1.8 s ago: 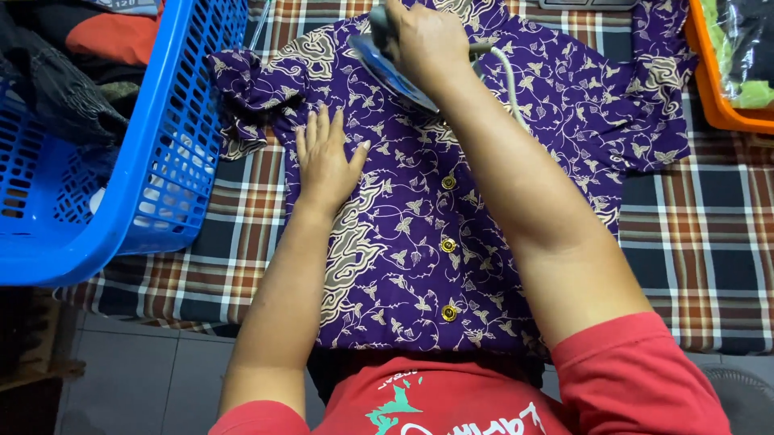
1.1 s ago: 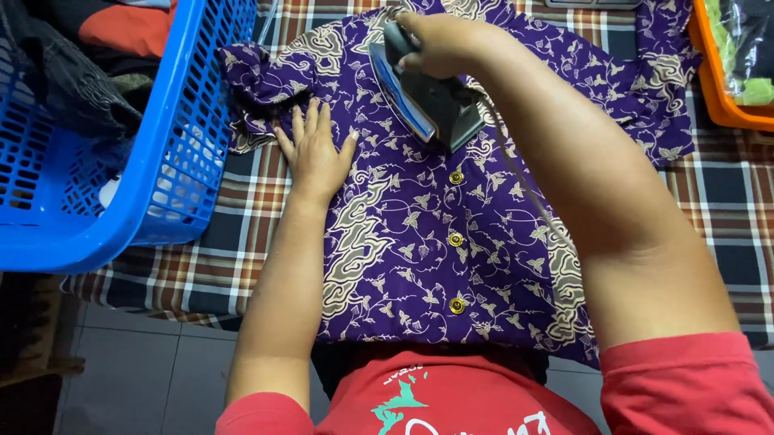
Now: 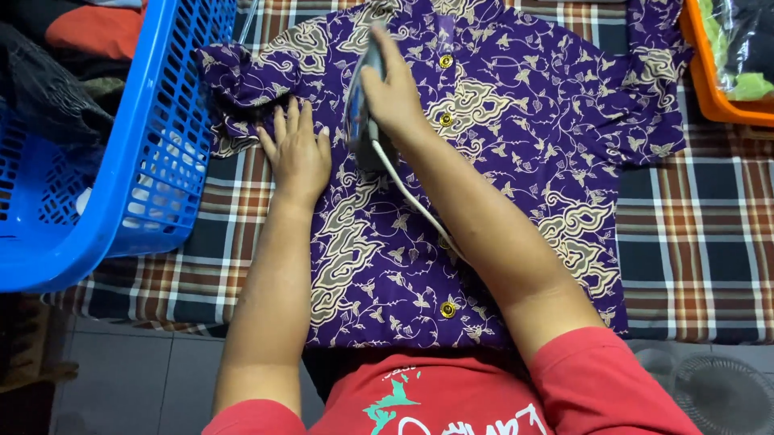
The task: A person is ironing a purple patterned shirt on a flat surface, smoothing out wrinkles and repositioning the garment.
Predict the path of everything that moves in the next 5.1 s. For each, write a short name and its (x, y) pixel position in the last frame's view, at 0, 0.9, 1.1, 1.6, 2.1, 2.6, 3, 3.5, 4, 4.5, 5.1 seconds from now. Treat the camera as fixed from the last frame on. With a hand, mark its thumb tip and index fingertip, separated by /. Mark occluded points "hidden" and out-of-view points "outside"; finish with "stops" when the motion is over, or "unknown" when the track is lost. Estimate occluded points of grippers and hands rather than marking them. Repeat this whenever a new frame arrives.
grey and blue corded iron: (370, 103) (397, 61) (401, 53) (401, 51) (401, 70) (400, 87) (402, 76) (403, 71) (403, 76) (399, 97) (401, 105)
right hand: (369, 69)/(374, 19) (397, 21)/outside (393, 1)/(395, 18) (402, 11)/(399, 0) (399, 35)/outside (396, 55)/(420, 7) (396, 40)/outside (397, 33)/(396, 4) (400, 37)/(407, 2) (398, 61)/(399, 20) (390, 72)/(376, 76)

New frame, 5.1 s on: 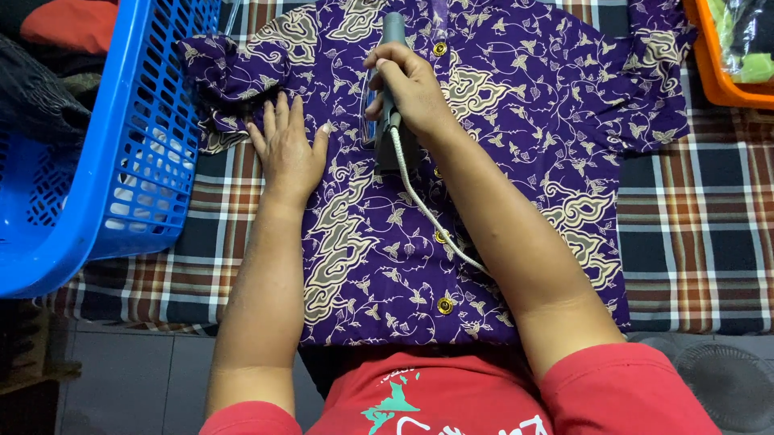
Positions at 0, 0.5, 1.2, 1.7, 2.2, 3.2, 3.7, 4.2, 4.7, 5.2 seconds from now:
grey and blue corded iron: (392, 97) (391, 79) (393, 91) (393, 93) (392, 68) (385, 72) (389, 62) (391, 68) (382, 67) (369, 55)
right hand: (379, 61)/(366, 66) (377, 37)/(365, 46) (387, 61)/(375, 62) (382, 61)/(374, 65) (382, 25)/(370, 27) (377, 30)/(369, 25) (379, 17)/(370, 13) (382, 40)/(362, 26) (376, 35)/(354, 18) (360, 21)/(334, 11)

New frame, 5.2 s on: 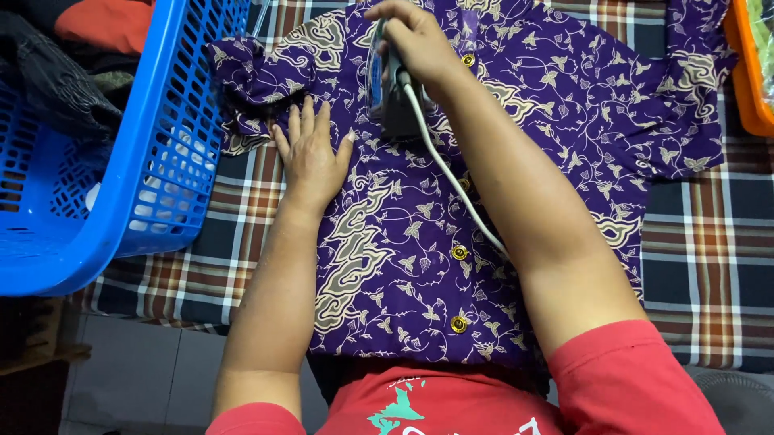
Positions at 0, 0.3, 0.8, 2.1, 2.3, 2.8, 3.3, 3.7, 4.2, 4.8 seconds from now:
grey and blue corded iron: (397, 65) (395, 81) (396, 100) (396, 124) (394, 97) (380, 81) (365, 155) (369, 164) (410, 124) (413, 123)
left hand: (352, 134)/(325, 101) (349, 132)/(321, 99) (348, 132)/(319, 100) (362, 133)/(350, 104) (362, 141)/(359, 111) (329, 121)/(314, 92) (310, 119)/(302, 93) (318, 118)/(303, 94) (323, 116)/(301, 90) (333, 135)/(310, 109)
right hand: (390, 30)/(365, 19) (391, 44)/(367, 35) (389, 65)/(369, 63) (381, 91)/(359, 88) (381, 61)/(357, 56) (374, 41)/(353, 41) (349, 136)/(330, 122) (361, 152)/(338, 135) (402, 97)/(384, 90) (404, 98)/(386, 90)

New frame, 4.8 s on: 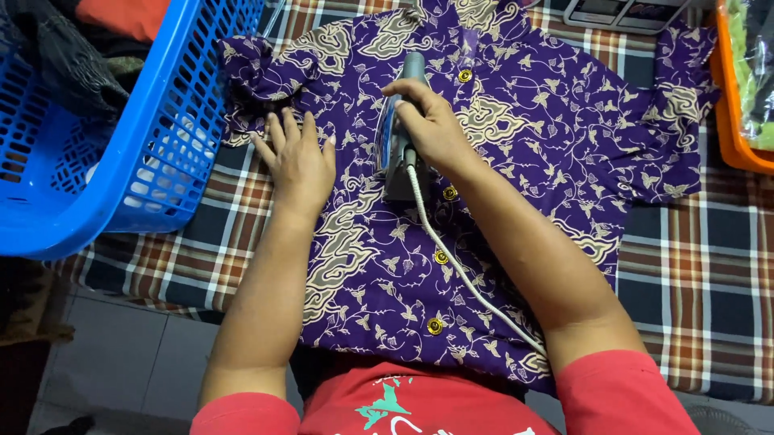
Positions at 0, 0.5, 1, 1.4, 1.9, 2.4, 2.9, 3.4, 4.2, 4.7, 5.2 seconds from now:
grey and blue corded iron: (405, 129) (405, 132) (407, 130) (407, 130) (382, 172) (410, 137) (415, 123) (414, 108) (419, 67) (416, 79) (408, 125)
left hand: (330, 135)/(310, 109) (358, 118)/(344, 87) (352, 127)/(335, 97) stops
right hand: (398, 104)/(382, 96) (398, 114)/(379, 99) (399, 107)/(379, 100) (401, 105)/(381, 95) (366, 164)/(347, 155) (399, 118)/(384, 109) (406, 99)/(395, 86) (408, 80)/(396, 70) (420, 26)/(402, 18) (416, 39)/(404, 44) (402, 95)/(393, 92)

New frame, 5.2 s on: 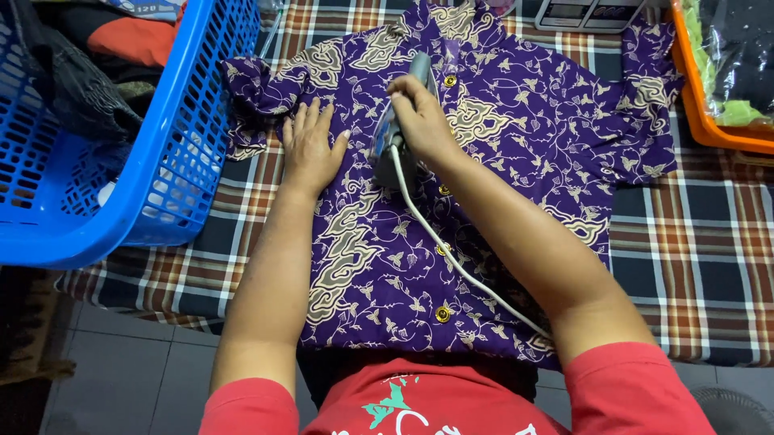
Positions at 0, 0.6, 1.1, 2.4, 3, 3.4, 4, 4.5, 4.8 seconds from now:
grey and blue corded iron: (402, 126) (400, 150) (383, 166) (374, 164) (374, 167) stops
left hand: (347, 131)/(331, 103) (347, 133)/(330, 107) (329, 129)/(309, 105) (332, 126)/(313, 106) (337, 122)/(314, 106) (336, 126)/(314, 106) stops
right hand: (394, 98)/(386, 96) (395, 136)/(380, 125) (377, 152)/(383, 102) (373, 156)/(367, 113) (374, 160)/(365, 118) stops

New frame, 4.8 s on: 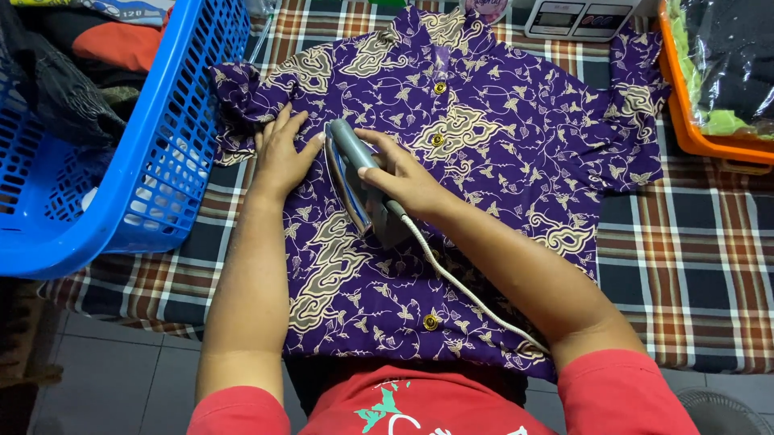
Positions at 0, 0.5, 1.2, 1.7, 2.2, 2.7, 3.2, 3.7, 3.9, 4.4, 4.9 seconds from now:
right hand: (364, 173)/(353, 133) (364, 175)/(351, 134) (365, 174)/(350, 135) (365, 174)/(352, 131) (362, 172)/(340, 151) (358, 171)/(344, 140) (358, 171)/(344, 140) (360, 170)/(345, 142) (361, 172)/(347, 135) stops

